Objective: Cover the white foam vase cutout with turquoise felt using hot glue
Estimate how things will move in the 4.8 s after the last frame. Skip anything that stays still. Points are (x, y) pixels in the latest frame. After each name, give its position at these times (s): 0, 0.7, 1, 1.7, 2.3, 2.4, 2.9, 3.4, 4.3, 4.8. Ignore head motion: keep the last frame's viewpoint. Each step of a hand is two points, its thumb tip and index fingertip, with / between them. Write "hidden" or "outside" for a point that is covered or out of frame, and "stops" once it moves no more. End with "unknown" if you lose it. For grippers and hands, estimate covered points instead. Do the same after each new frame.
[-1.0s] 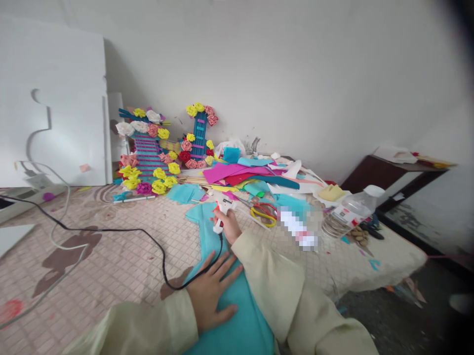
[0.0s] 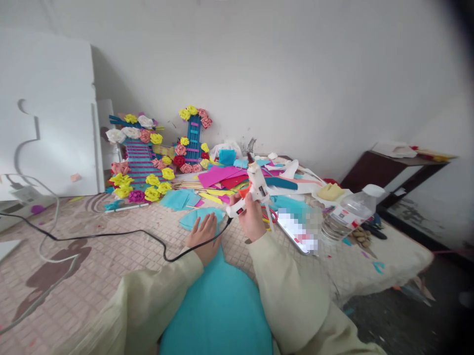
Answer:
white hot glue gun: (254, 185) (250, 207) (251, 212) (245, 215) stops
right hand: (248, 193)/(238, 197) (244, 205)/(241, 208) (244, 215)/(242, 217) (238, 219)/(237, 222) (236, 220)/(237, 229) stops

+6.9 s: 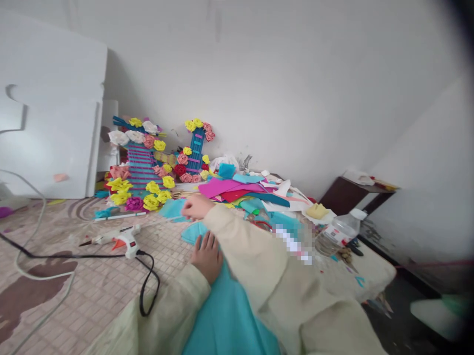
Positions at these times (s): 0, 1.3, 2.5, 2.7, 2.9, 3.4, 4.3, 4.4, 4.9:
thin wooden stick: hidden (240, 217) (236, 237) (236, 237) (234, 240) (244, 240) (243, 249) stops
right hand: (185, 216)/(185, 220) (246, 211)/(242, 212) (253, 253)/(246, 251) (253, 253)/(248, 252) (255, 259)/(248, 257) (263, 260)/(257, 259) (266, 267)/(258, 264) (267, 267)/(259, 264) (269, 269)/(261, 266)

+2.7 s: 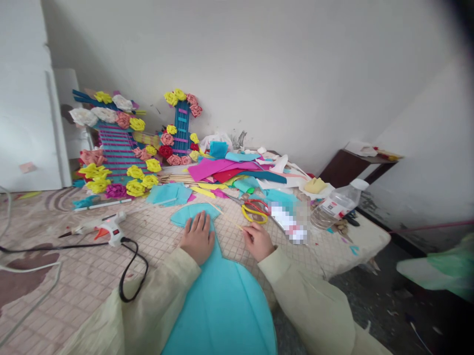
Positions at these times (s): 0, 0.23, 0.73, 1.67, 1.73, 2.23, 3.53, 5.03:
turquoise felt-covered foam vase cutout: (217, 276) (217, 276) (217, 276) (217, 276) (217, 276) (217, 276) (217, 276) (240, 261)
thin wooden stick: (228, 218) (226, 221) (236, 220) (235, 228) (238, 226) (238, 228) (244, 223) hidden
right hand: (246, 232)/(240, 231) (247, 237)/(241, 236) (255, 238)/(250, 237) (258, 245)/(250, 242) (259, 244)/(252, 242) stops

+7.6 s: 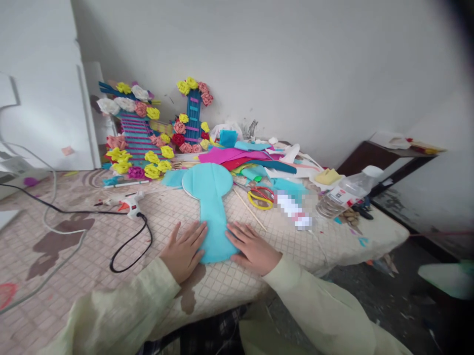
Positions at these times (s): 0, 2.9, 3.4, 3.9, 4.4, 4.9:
white hot glue gun: (129, 202) (265, 253) (278, 257) (293, 262) stops
left hand: (203, 250)/(211, 229) (183, 219)/(185, 230) (190, 188)/(184, 194) (192, 185)/(190, 185) (218, 207)/(215, 190) unknown
right hand: (231, 260)/(224, 233) (253, 267)/(237, 249) unknown

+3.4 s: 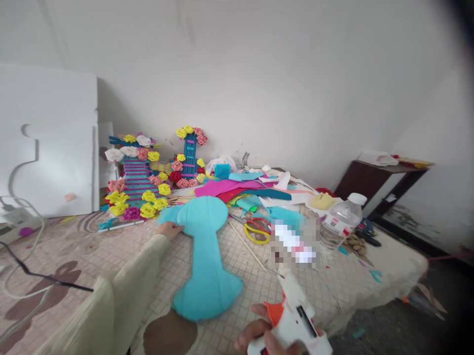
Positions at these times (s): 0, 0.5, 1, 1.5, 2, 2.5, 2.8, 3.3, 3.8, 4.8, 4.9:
white hot glue gun: (280, 308) (296, 315) (298, 315) (297, 313) (298, 314) (283, 295) (271, 283) (261, 274) (256, 271) (286, 293) (283, 301)
turquoise felt-covered foam vase cutout: (207, 254) (207, 254) (207, 254) (207, 254) (207, 254) (207, 254) (206, 255) (183, 260) (144, 262) (173, 266) (171, 266)
left hand: (186, 226)/(179, 233) (187, 223)/(185, 222) (213, 245)/(210, 227) unknown

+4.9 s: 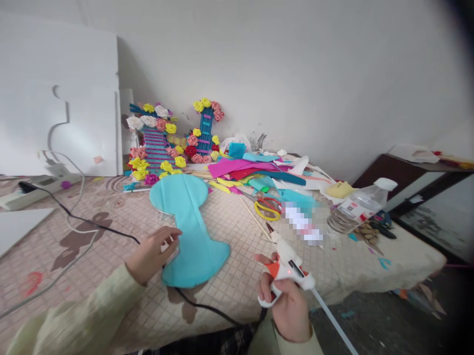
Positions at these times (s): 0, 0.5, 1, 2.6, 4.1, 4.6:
white hot glue gun: (287, 266) (273, 297) (272, 297) (239, 284) (186, 289) (189, 288)
left hand: (182, 242)/(184, 236) (205, 260)/(219, 255) (208, 267)/(216, 264) (177, 230)/(173, 232) unknown
right hand: (275, 283)/(271, 261) (259, 324)/(252, 295) (255, 324)/(253, 294) (228, 300)/(224, 292) (184, 317)/(172, 302) (185, 316)/(178, 300)

